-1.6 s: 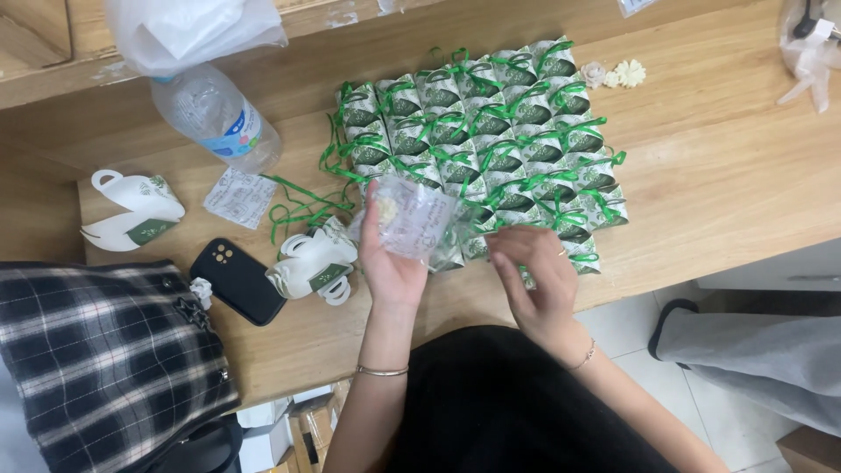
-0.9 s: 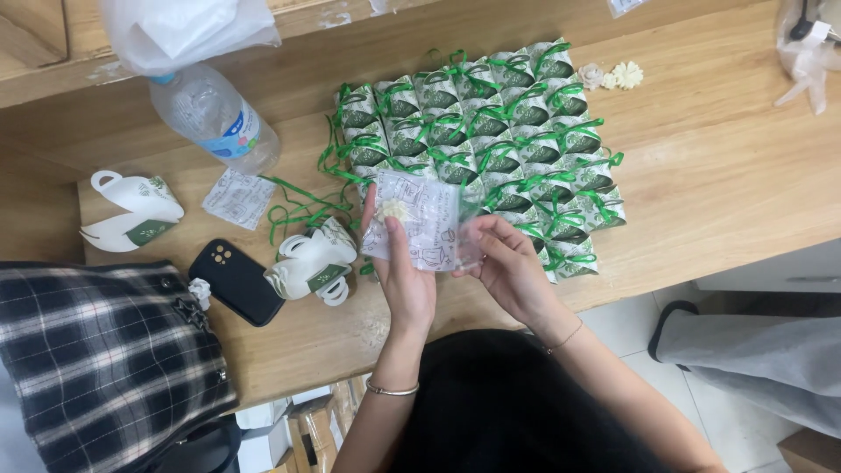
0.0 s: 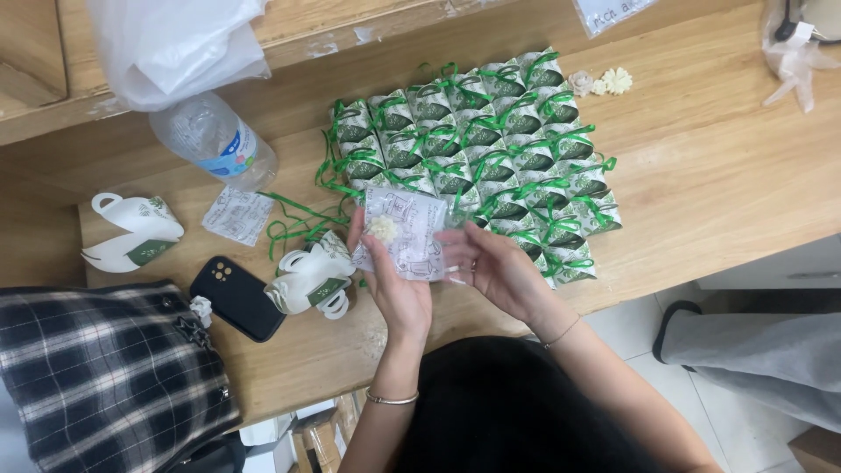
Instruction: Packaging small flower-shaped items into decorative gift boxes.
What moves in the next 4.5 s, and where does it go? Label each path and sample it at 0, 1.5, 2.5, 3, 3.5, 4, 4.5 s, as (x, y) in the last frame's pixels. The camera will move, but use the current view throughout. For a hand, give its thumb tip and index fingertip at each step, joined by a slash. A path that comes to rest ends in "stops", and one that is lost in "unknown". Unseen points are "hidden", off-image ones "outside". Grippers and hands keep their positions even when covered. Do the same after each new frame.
small cream flower-shaped piece: (382, 229) (412, 221) (506, 216) (552, 214) (541, 220) (512, 194) (518, 196)
clear plastic pouch with printed leaflet: (405, 234) (432, 228) (379, 251) (411, 269) (430, 268) stops
left hand: (364, 240)/(360, 209) (401, 230)/(395, 206) (328, 245)/(334, 219) (365, 252)/(376, 230) (387, 247)/(399, 228) stops
right hand: (474, 222)/(440, 237) (494, 224)/(485, 226) (516, 220)/(500, 221) (524, 222)/(504, 202) (546, 207)/(509, 210) (531, 181)/(494, 164) (547, 176)/(509, 178)

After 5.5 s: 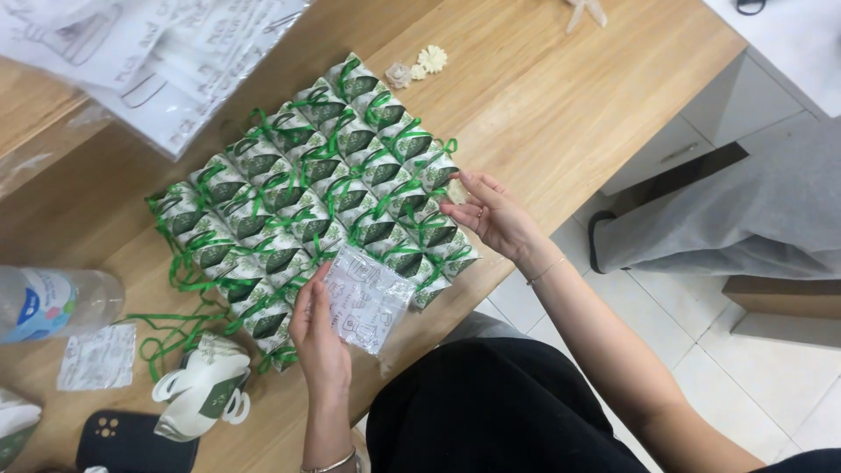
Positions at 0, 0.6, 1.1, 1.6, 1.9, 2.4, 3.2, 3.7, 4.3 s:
small cream flower-shaped piece: (456, 192) (495, 99) (469, 48) (442, 37) (447, 42) stops
clear plastic pouch with printed leaflet: (364, 300) (376, 275) (348, 342) (370, 302) (389, 266) (378, 263) (236, 296) (266, 328) (242, 332)
left hand: (316, 285)/(326, 264) (331, 267)/(335, 249) (298, 341)/(302, 327) unknown
right hand: (471, 173)/(454, 177) (492, 106)/(497, 100) (463, 52)/(470, 54) (437, 40)/(448, 32) (431, 83)/(429, 84) (367, 212)/(368, 216) (275, 308)/(264, 274) (286, 301)/(280, 280) (303, 284)/(288, 261)

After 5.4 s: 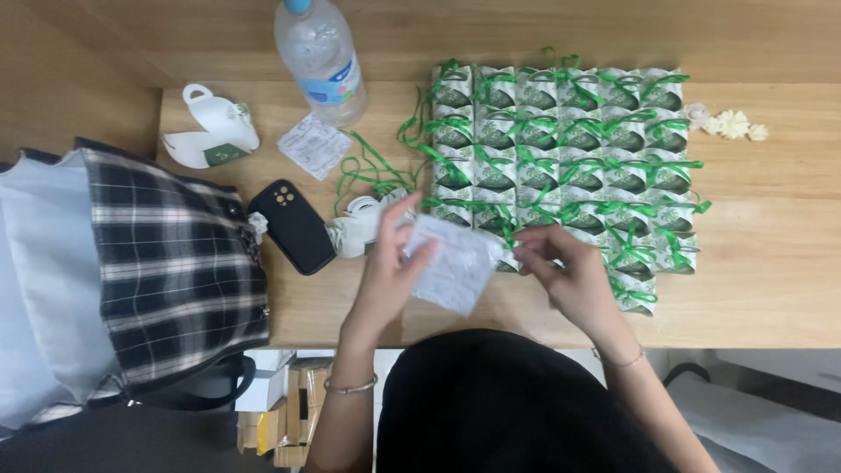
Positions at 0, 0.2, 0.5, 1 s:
clear plastic pouch with printed leaflet: (451, 263) (328, 181) (312, 144) (325, 142)
left hand: (433, 245)/(420, 204) (310, 184)/(303, 169) (309, 156)/(290, 144) (332, 149)/(303, 129)
right hand: (520, 256)/(519, 243) (532, 248)/(528, 240) (539, 266)/(536, 259) (537, 282)/(536, 272)

